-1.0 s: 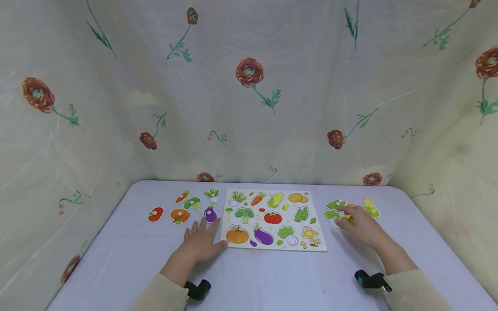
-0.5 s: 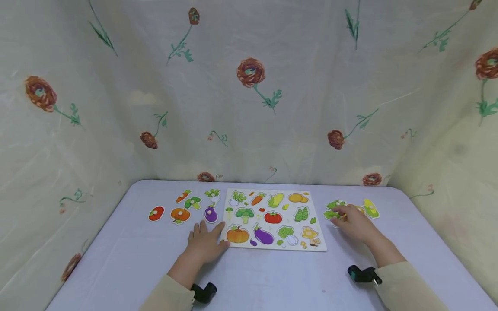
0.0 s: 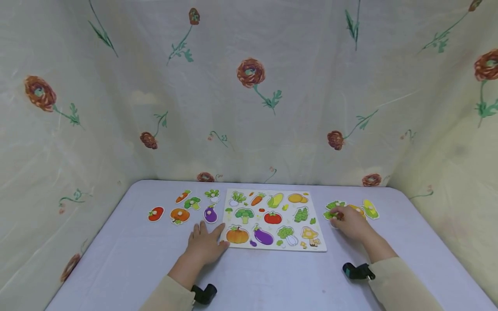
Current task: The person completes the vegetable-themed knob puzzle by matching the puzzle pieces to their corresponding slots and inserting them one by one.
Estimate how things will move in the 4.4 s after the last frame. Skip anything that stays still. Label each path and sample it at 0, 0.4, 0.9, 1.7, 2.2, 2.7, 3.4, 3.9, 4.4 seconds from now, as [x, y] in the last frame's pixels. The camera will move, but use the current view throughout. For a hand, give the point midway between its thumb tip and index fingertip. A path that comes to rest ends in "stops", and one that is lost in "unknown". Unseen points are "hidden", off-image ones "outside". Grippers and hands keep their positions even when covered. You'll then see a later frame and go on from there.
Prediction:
green and white cabbage puzzle piece: [334, 218] [333, 218] [332, 218] [321, 220] [308, 223] [293, 227] [288, 235] stops
right hand: [333, 213] [336, 214] [336, 214] [325, 216] [312, 219] [299, 223] [294, 229] stops

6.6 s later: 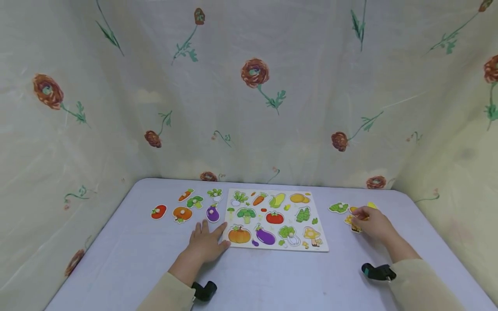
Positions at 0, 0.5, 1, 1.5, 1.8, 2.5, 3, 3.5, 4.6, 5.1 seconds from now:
orange mushroom puzzle piece: [353, 223] [353, 223] [353, 222] [354, 223] [352, 222] [334, 224] [320, 231] [313, 236] stops
right hand: [355, 214] [354, 216] [354, 217] [355, 217] [353, 215] [333, 218] [321, 224] [316, 228] stops

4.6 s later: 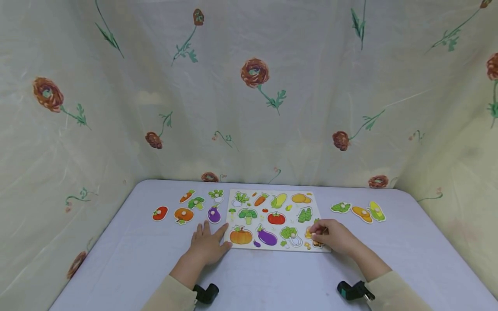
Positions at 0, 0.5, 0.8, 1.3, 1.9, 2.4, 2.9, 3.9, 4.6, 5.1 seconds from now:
green pea pod puzzle piece: [341, 207] [341, 207] [341, 207] [341, 207] [341, 207] [339, 207] [340, 208] [339, 209] [331, 206] [318, 207]
right hand: [316, 230] [319, 228] [325, 222] [335, 208] [343, 202] [344, 202] [344, 203] [344, 203] [333, 201] [322, 200]

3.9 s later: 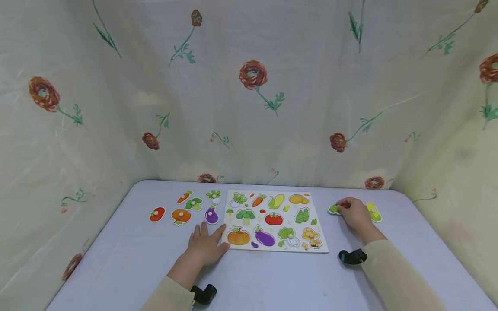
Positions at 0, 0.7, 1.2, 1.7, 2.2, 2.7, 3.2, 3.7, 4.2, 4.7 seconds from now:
green pea pod puzzle piece: [336, 209] [328, 207] [315, 207] [304, 214] stops
right hand: [341, 204] [330, 202] [319, 201] [310, 205] [306, 209] [306, 210] [306, 210] [307, 209] [319, 203] [339, 201]

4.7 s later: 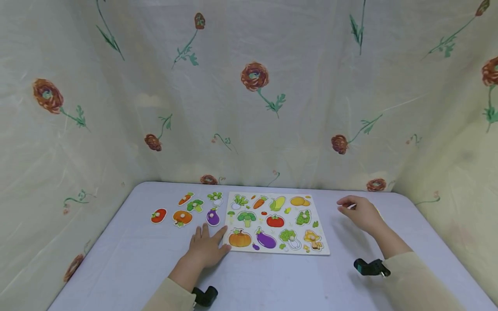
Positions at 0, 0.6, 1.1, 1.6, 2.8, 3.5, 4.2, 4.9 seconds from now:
golden potato puzzle piece: [360, 216] [360, 216] [360, 216] [360, 217] [357, 213] [330, 201] [305, 202] [300, 202]
right hand: [341, 203] [359, 206] [364, 209] [362, 212] [359, 207] [333, 196] [311, 196] [307, 198]

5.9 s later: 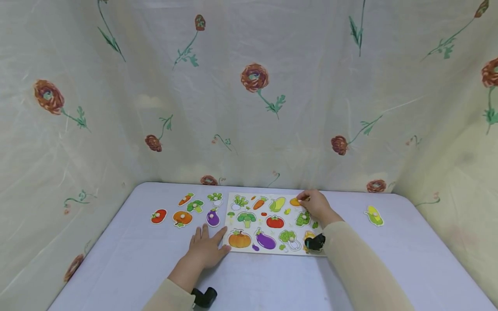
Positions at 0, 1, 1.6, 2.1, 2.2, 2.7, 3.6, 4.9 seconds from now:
right hand: [305, 198] [317, 192] [337, 193] [359, 197] [363, 198] [374, 202] [375, 209] [374, 209]

